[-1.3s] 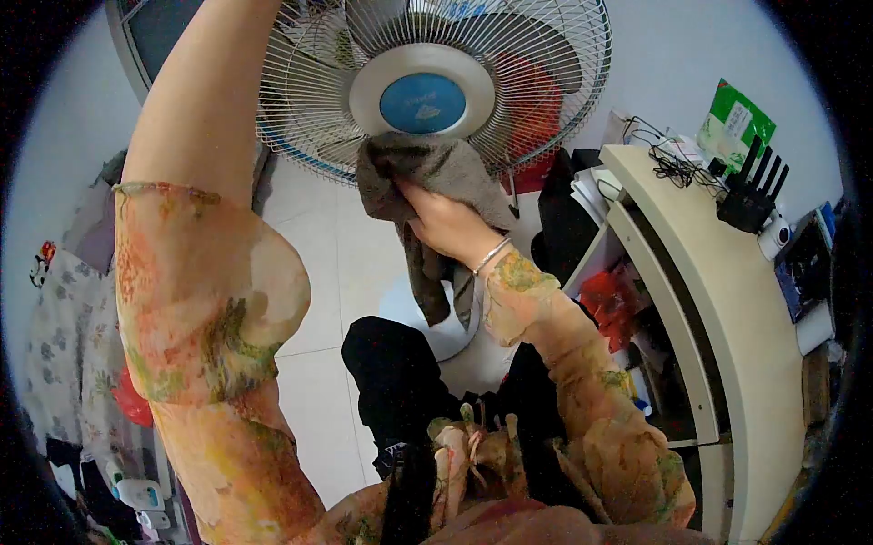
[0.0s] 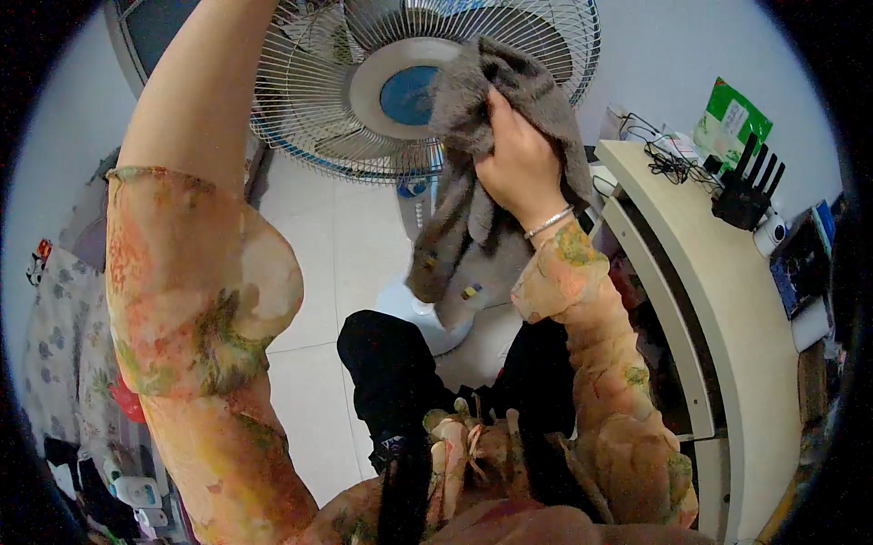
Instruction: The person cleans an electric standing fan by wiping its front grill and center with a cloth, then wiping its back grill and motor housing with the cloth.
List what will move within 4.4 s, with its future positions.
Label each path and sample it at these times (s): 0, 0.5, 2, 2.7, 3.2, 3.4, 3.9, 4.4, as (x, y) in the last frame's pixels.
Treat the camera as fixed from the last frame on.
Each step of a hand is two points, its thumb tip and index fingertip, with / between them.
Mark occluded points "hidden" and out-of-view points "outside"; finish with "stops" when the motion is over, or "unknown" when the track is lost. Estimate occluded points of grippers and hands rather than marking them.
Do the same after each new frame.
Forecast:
gray-brown cloth: hidden (489, 187) (497, 136) (536, 154) (473, 163) (474, 167) (512, 166) (501, 179)
blue and white standing fan: hidden (411, 88) (400, 73) (378, 80) (386, 78) (378, 77) (360, 81) (362, 82)

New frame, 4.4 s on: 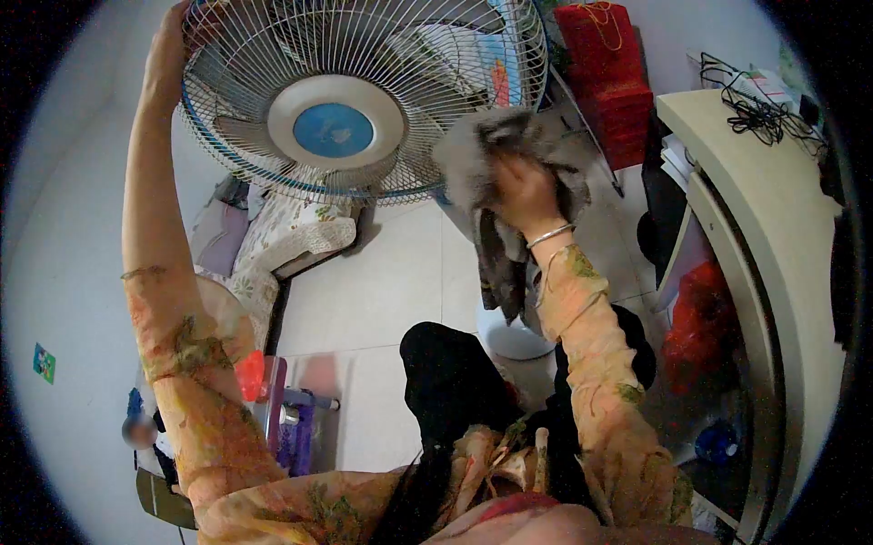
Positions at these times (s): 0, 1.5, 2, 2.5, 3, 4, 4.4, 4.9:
gray-brown cloth: (507, 177) (539, 134) (513, 139) (495, 128) (560, 112) (560, 159) (522, 183) (487, 175)
blue and white standing fan: (344, 114) (342, 122) (347, 123) (349, 123) (341, 116) (315, 109) (306, 116) (345, 103)
left hand: (172, 15)/(190, 9) (184, 17)/(191, 13) outside/(205, 1) (191, 6)/(195, 8) (192, 0)/(197, 1) (174, 17)/(195, 13) (178, 9)/(189, 3) outside
right hand: (484, 189)/(481, 152) (494, 159)/(510, 116) (484, 155)/(495, 101) (471, 162)/(458, 114) (554, 103)/(552, 78) (504, 146)/(524, 109) (474, 166)/(488, 139) (431, 194)/(434, 152)

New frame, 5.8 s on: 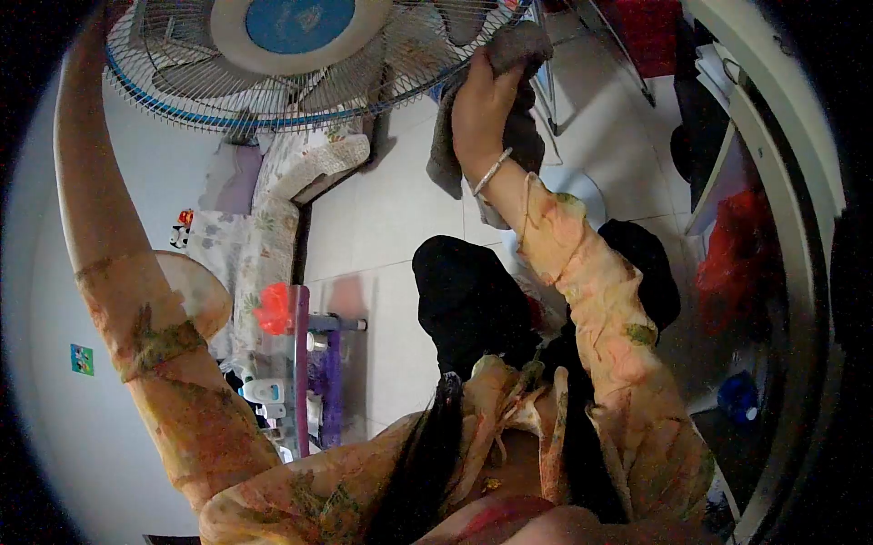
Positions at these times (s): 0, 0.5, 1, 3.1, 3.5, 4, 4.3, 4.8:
gray-brown cloth: (496, 102) (479, 101) (453, 104) (407, 195) (366, 222) (322, 312) (247, 225) (199, 71)
blue and white standing fan: (303, 27) (310, 43) (320, 38) outside outside outside outside outside
right hand: (473, 58)/(491, 47) (448, 60)/(471, 38) (374, 83)/(399, 36) (403, 82)/(350, 92) (318, 88)/(270, 112) (256, 325)/(235, 288) unknown

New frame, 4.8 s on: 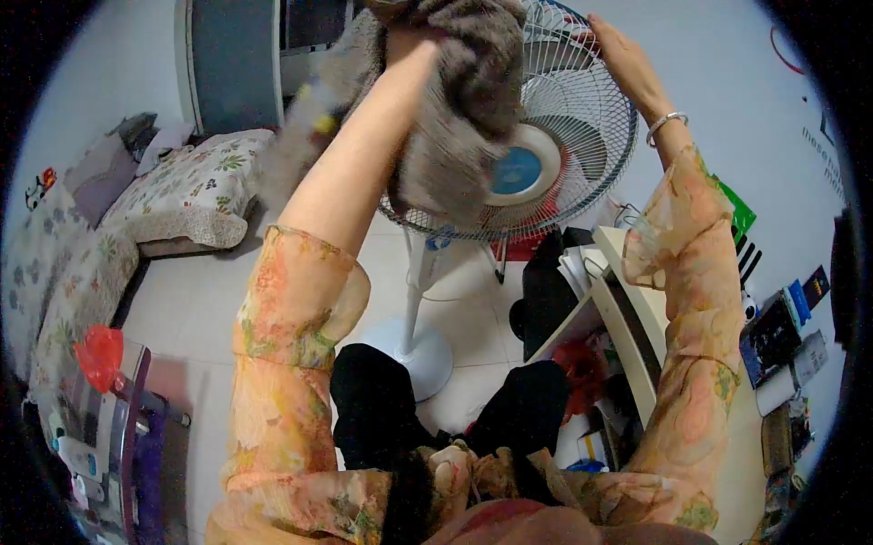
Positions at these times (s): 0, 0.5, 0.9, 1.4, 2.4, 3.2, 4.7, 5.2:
gray-brown cloth: (436, 109) (448, 122) (463, 166) hidden hidden hidden hidden hidden
blue and white standing fan: (529, 147) (561, 119) (529, 131) (543, 137) (519, 139) (500, 124) (508, 134) (500, 137)
left hand: (479, 55)/(478, 16) (525, 144)/(514, 98) (521, 163)/(515, 107) unknown

